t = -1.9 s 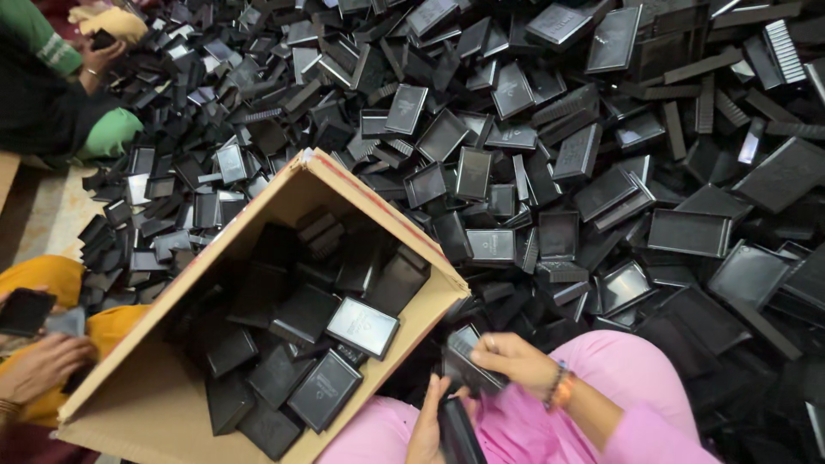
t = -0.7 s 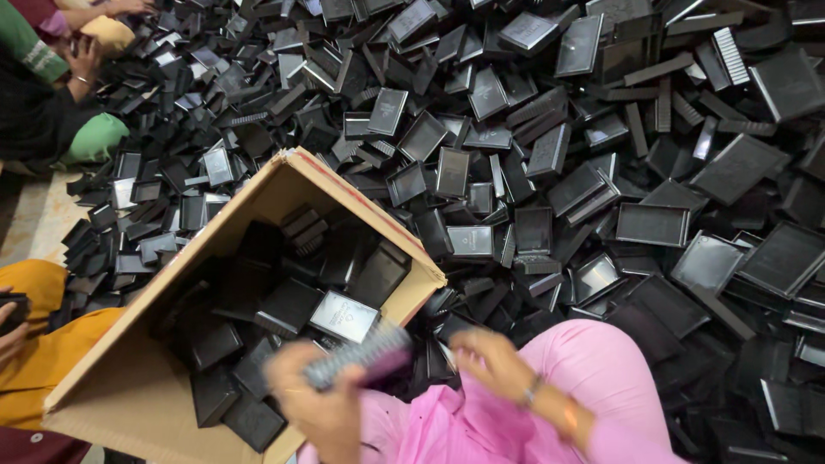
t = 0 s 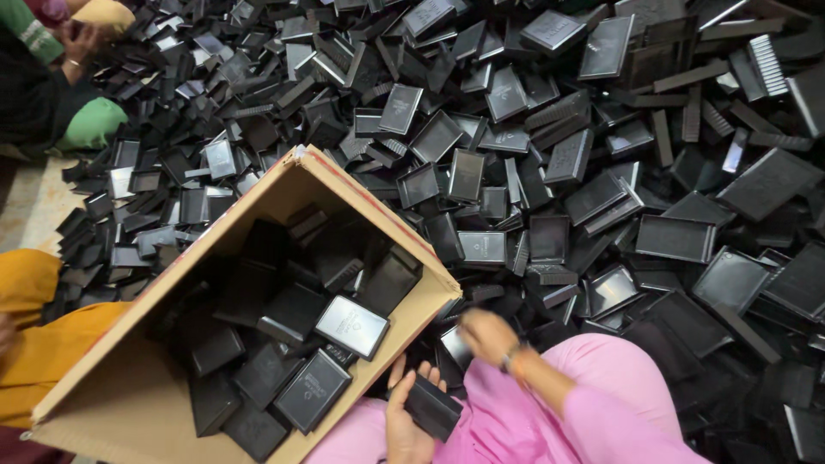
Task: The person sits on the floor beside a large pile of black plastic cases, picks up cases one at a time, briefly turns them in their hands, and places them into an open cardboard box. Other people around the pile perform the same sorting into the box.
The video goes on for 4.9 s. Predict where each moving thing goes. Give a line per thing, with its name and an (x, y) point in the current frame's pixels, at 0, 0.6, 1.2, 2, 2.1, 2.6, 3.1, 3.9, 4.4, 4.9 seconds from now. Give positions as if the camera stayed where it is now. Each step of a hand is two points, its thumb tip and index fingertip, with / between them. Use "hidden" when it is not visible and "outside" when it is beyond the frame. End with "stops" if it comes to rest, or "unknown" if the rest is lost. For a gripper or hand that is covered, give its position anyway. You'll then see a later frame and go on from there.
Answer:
black plastic case: (433, 407) (462, 391) (457, 409) (286, 285) hidden hidden hidden hidden hidden hidden
black ribbed plastic case half: (456, 347) (466, 382) hidden hidden hidden hidden hidden hidden hidden hidden
black plastic case: hidden hidden hidden hidden hidden (433, 407) (457, 410) (443, 410) hidden hidden
black ribbed plastic case half: hidden hidden hidden hidden hidden hidden (465, 357) (443, 399) hidden hidden
black plastic case: hidden hidden hidden hidden hidden hidden hidden hidden (453, 337) (436, 413)
left hand: (414, 378)/(415, 361) (423, 360)/(454, 350) (401, 367)/(439, 361) (332, 364)/(299, 341) (384, 370)/(364, 348) (415, 366)/(415, 362) (408, 365)/(450, 359) (416, 382)/(399, 382) (409, 383)/(401, 369) (421, 368)/(417, 357)
right hand: (453, 339)/(448, 331) (472, 417)/(475, 384) (472, 446)/(465, 402) (451, 330)/(467, 325) (459, 324)/(469, 323) (456, 303)/(465, 278) (477, 377)/(485, 352) (466, 419)/(458, 394) (449, 346)/(456, 321) (506, 308)/(531, 288)

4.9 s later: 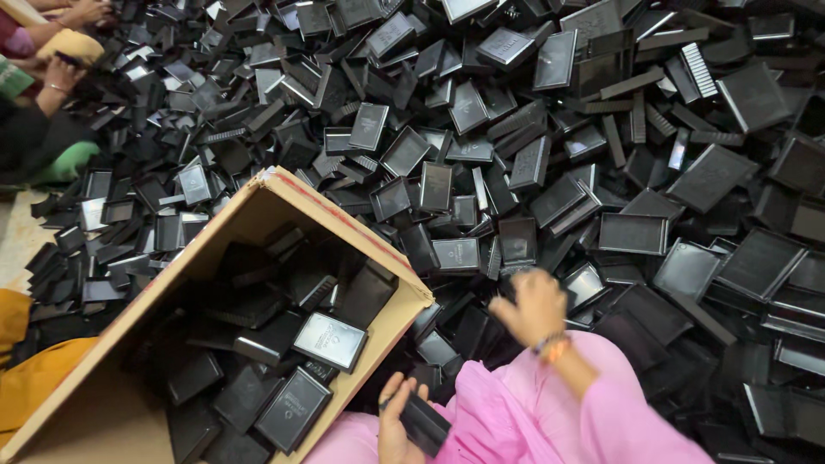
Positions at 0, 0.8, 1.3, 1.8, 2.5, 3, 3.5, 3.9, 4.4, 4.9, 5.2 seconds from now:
black plastic case: (423, 423) (440, 419) (435, 427) (264, 328) hidden hidden hidden hidden hidden hidden hidden
black ribbed plastic case half: (526, 284) (444, 396) hidden hidden hidden hidden hidden hidden hidden hidden hidden
black plastic case: hidden hidden hidden hidden (433, 431) (451, 413) (453, 423) (441, 417) (437, 418) (263, 367) (153, 401)
black plastic case half: hidden hidden hidden hidden (569, 259) (462, 401) hidden hidden hidden hidden hidden
left hand: (406, 379)/(402, 369) (388, 374)/(425, 356) (382, 384)/(421, 383) (315, 390)/(275, 377) (410, 392)/(410, 378) (439, 372)/(447, 370) (422, 387)/(426, 376) (384, 386)/(414, 361) (446, 427)/(432, 402) (319, 399)/(333, 372) (408, 388)/(406, 374)
right hand: (484, 313)/(507, 291) (457, 420)/(453, 387) (456, 455)/(445, 411) (461, 338)/(460, 334) (532, 261)/(561, 244) (460, 432)/(454, 392) (463, 446)/(450, 382) (447, 448)/(441, 393) (468, 429)/(452, 422) (454, 338)/(452, 324) (455, 332)/(455, 326)

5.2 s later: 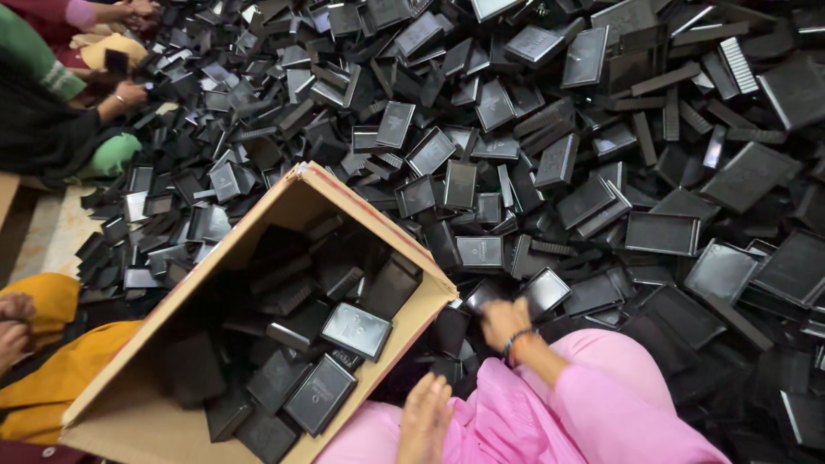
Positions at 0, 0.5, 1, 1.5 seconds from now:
black plastic case: (487, 296) (434, 434) (476, 402) (458, 397)
left hand: (429, 382)/(427, 369) (408, 396)/(425, 384) (435, 372)/(458, 357) (451, 382)/(437, 356)
right hand: (477, 329)/(477, 323) (443, 318)/(444, 299) (487, 439)/(486, 391) (476, 445)/(475, 398)

